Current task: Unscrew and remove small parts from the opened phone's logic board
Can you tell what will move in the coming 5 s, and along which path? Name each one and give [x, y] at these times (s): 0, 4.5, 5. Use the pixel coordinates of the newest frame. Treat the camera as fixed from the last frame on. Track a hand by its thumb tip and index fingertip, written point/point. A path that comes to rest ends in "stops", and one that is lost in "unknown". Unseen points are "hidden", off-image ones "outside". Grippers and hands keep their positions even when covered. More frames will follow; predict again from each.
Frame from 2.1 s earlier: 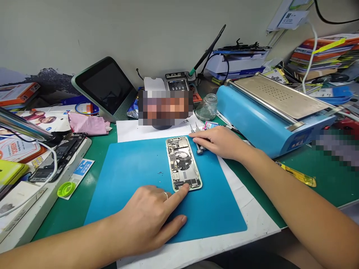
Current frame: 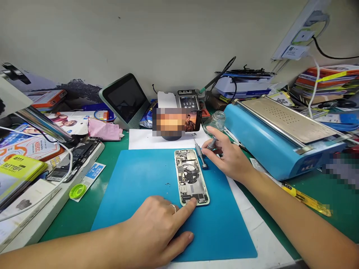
gray precision screwdriver: [215, 146] [219, 182] [220, 182]
left hand: [190, 235]/[197, 203] [190, 221]/[193, 202] unknown
right hand: [205, 149]/[205, 127] [212, 172]/[208, 174] unknown

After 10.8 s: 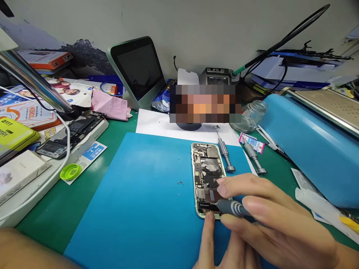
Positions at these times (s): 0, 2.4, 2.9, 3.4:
gray precision screwdriver: [238, 209] [243, 200] [242, 201] [242, 194]
right hand: [231, 209]/[236, 205] [237, 205]/[250, 183] [235, 206]/[251, 181] [233, 199]/[245, 169]

